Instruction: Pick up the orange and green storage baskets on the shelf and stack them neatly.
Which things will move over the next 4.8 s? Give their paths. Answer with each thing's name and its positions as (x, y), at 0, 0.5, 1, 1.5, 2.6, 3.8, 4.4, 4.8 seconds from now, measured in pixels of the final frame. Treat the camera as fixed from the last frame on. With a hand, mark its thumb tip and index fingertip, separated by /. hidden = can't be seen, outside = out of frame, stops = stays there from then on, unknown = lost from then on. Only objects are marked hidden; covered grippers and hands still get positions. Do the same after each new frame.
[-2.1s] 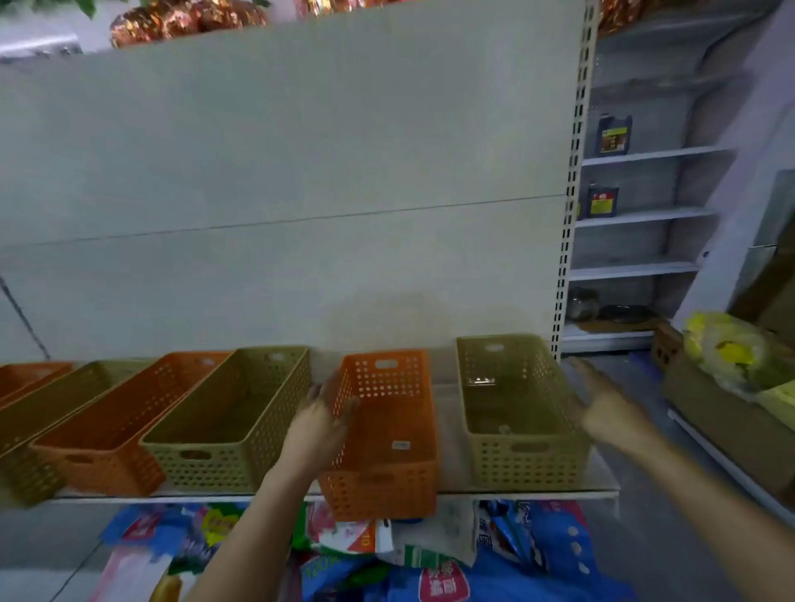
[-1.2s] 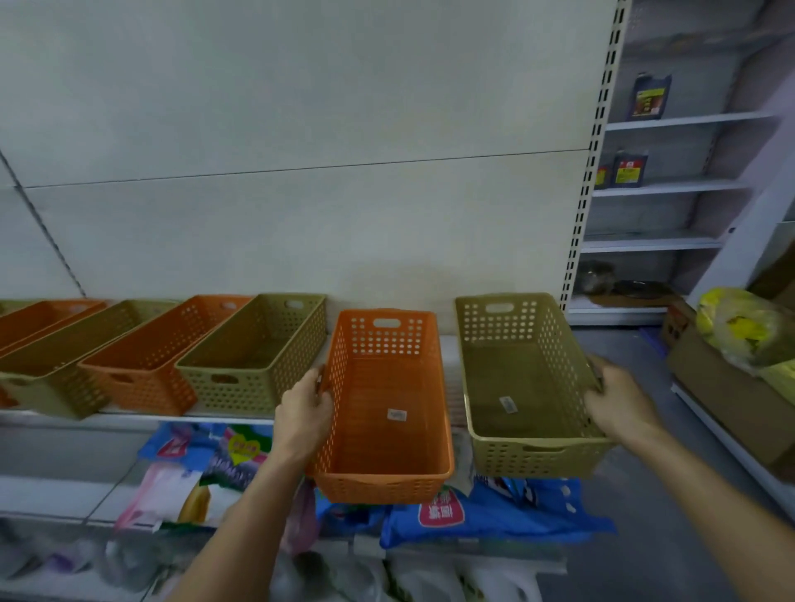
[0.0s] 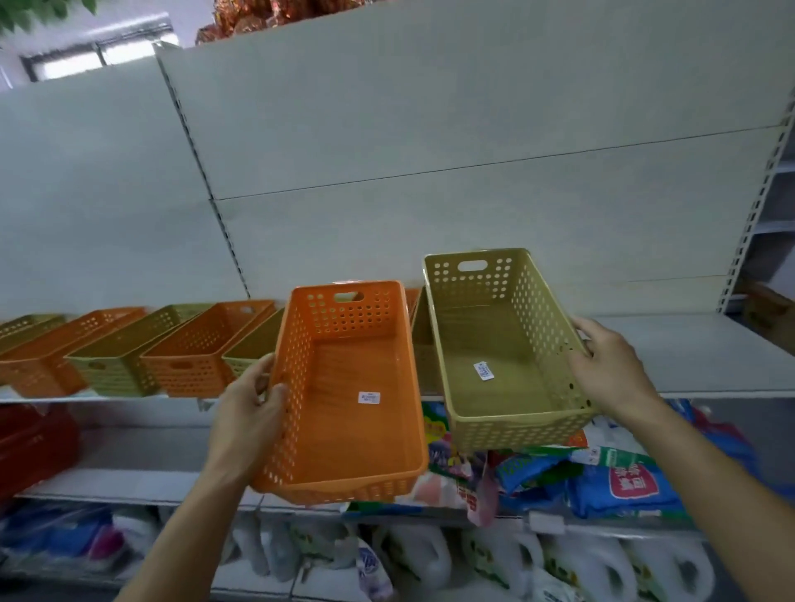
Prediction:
green storage basket: (503, 348) (452, 268) (453, 296) (449, 315) stops
orange storage basket: (350, 391) (289, 300) (310, 277) (345, 273) (368, 347) stops
green storage basket: (255, 348) (255, 348) (255, 348) (255, 348) (255, 348) (313, 351) (293, 359) (360, 357)
orange storage basket: (205, 348) (205, 348) (205, 348) (205, 348) (205, 348) (247, 358) (191, 373) (232, 368)
left hand: (282, 377)/(276, 344) (237, 292)/(228, 273) (264, 269)/(259, 252) (309, 266)/(310, 254) (260, 353)/(261, 335) (162, 333)/(173, 324) (75, 380)/(82, 355) (107, 382)/(109, 351)
right hand: (565, 347)/(555, 312) (506, 274)/(505, 253) (490, 298)/(494, 287) (349, 331)/(349, 312) (288, 372)/(285, 357) (295, 343)/(304, 327) (273, 363)/(284, 335) (357, 368)/(366, 333)

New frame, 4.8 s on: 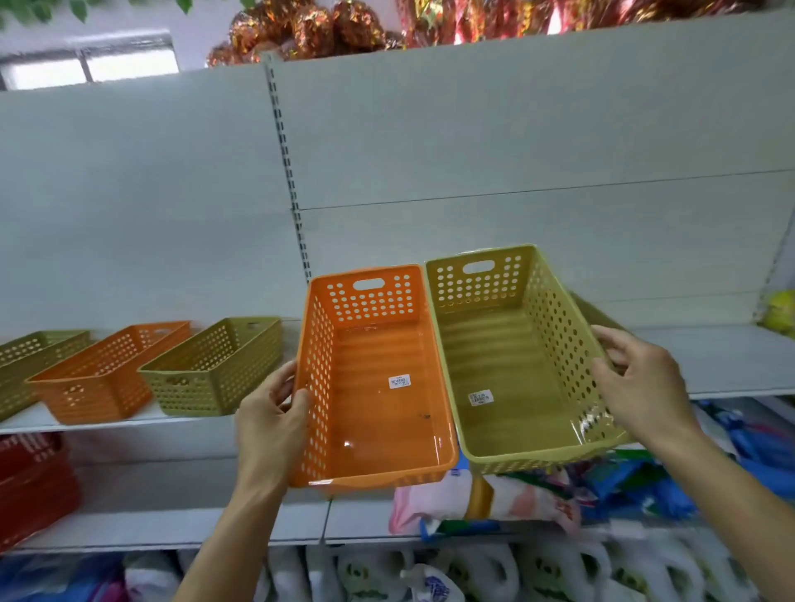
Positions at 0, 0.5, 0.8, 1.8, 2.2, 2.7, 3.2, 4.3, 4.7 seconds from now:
green storage basket: (519, 360) (638, 280) (617, 264) (556, 318) (573, 361) stops
orange storage basket: (375, 376) (485, 268) (487, 278) (496, 322) (495, 355) stops
left hand: (313, 384)/(303, 352) (433, 274)/(425, 259) (447, 275)/(437, 267) (482, 338)/(460, 334) (534, 375)/(503, 354) (394, 451)/(374, 434) (112, 468)/(114, 445) (69, 365)/(83, 361) (68, 360)/(88, 349)
right hand: (600, 359)/(594, 327) (721, 278)/(717, 257) (683, 258)/(679, 239) (612, 311)/(611, 302) (597, 362)/(583, 337) (442, 435)/(425, 415) (207, 421)/(204, 403) (229, 359)/(242, 352) (218, 370)/(233, 351)

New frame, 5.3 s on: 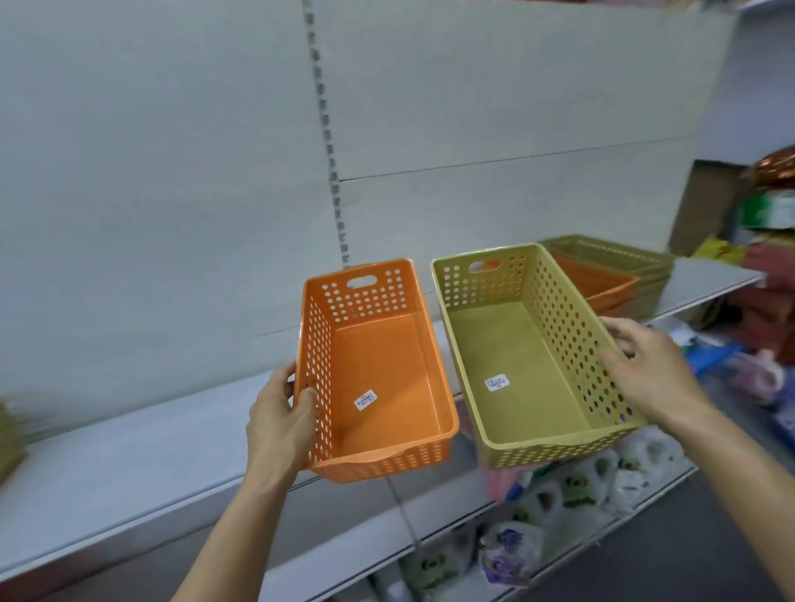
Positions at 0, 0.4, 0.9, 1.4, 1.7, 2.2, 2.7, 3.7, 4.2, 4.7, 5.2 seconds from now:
green storage basket: (528, 354) (688, 317) (695, 245) (644, 210) (591, 219) (555, 262) stops
orange storage basket: (375, 370) (526, 309) (559, 224) (549, 254) (543, 269) (561, 274) (577, 298) stops
green storage basket: (10, 444) (10, 444) (10, 444) (10, 444) (10, 444) (10, 444) (10, 444) (10, 444) (10, 444) outside outside
left hand: (307, 381)/(305, 358) (488, 308)/(481, 288) (540, 222)/(526, 211) (547, 238)/(531, 235) (549, 261)/(529, 254) (597, 263)/(568, 260) (676, 306)/(637, 292) outside outside outside outside
right hand: (601, 352)/(588, 320) outside/(785, 283) outside/(782, 205) (735, 194)/(727, 178) (692, 199)/(680, 188) (662, 227)/(644, 223) (699, 283)/(679, 267) outside/(247, 592) outside outside outside

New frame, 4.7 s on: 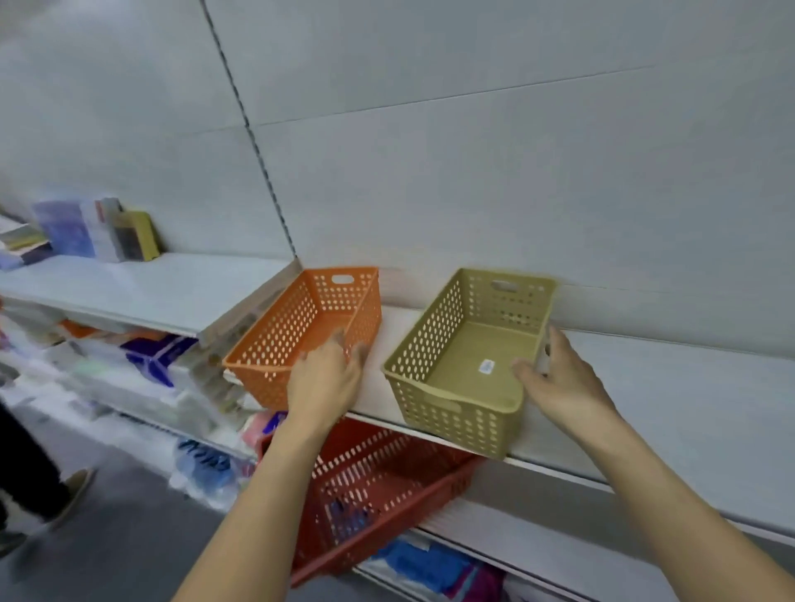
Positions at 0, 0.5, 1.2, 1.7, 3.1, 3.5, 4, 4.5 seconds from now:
green storage basket: (475, 357) (504, 376) (515, 370) outside hidden hidden hidden hidden
orange storage basket: (311, 333) (334, 341) (377, 344) (597, 381) hidden hidden hidden hidden
left hand: (360, 340)/(345, 337) (376, 348)/(386, 340) (319, 345)/(331, 324) (504, 374)/(515, 341) unknown
right hand: (511, 362)/(530, 329) (537, 377)/(544, 340) (572, 407)/(577, 359) outside unknown

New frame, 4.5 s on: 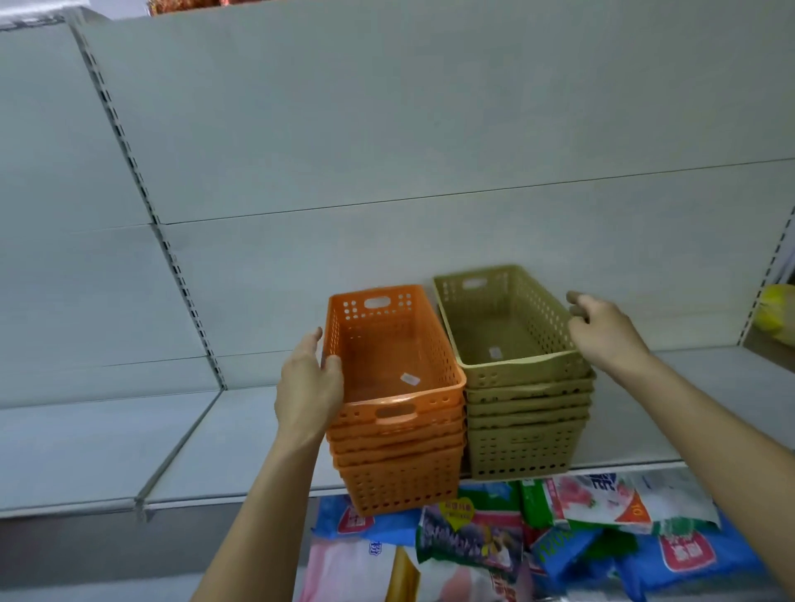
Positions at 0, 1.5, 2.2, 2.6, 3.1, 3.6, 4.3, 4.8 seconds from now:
green storage basket: (524, 451) (524, 451) (524, 451) (524, 451) (524, 451) (524, 451) (524, 451) (621, 401)
orange storage basket: (401, 487) (380, 506) (379, 479) (405, 447) (542, 320) (551, 315) outside outside
green storage basket: (509, 325) outside stops
orange storage basket: (391, 354) (779, 261) stops
left hand: (332, 351)/(319, 325) (330, 408)/(326, 362) (285, 393)/(278, 349) (269, 350)/(258, 304) (394, 233)/(363, 190) (453, 235)/(428, 201) (504, 333)/(451, 282) (629, 314)/(578, 267)
right hand: (575, 316)/(566, 293) (388, 465)/(430, 405) (351, 474)/(403, 438) (372, 440)/(422, 396) (587, 269)/(664, 206) (602, 269)/(656, 230) (597, 314)/(655, 264) (695, 350)/outside

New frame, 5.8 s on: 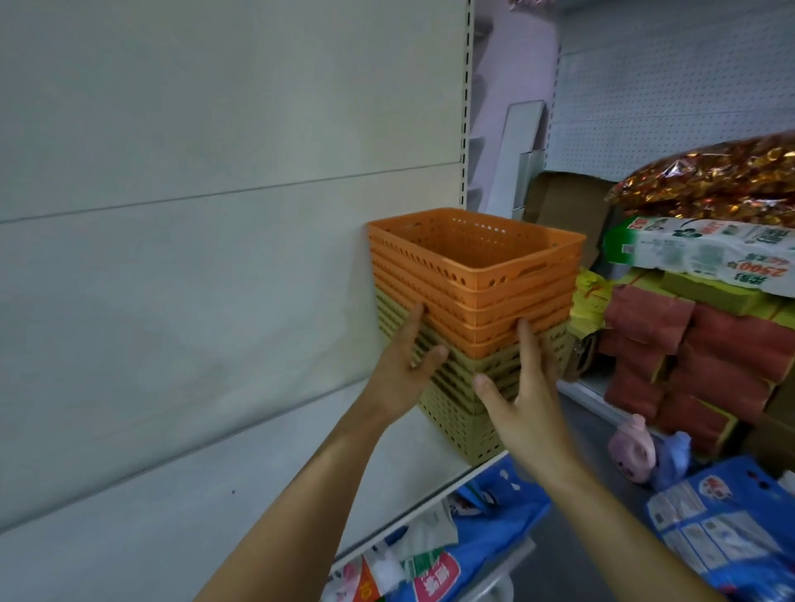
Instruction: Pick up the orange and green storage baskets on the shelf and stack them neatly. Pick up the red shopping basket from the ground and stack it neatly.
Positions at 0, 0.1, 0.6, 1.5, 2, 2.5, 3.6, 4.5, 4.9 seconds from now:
left hand: (447, 344)/(418, 299) (452, 375)/(428, 328) outside unknown
right hand: (474, 373)/(524, 313) (472, 402)/(498, 343) outside unknown

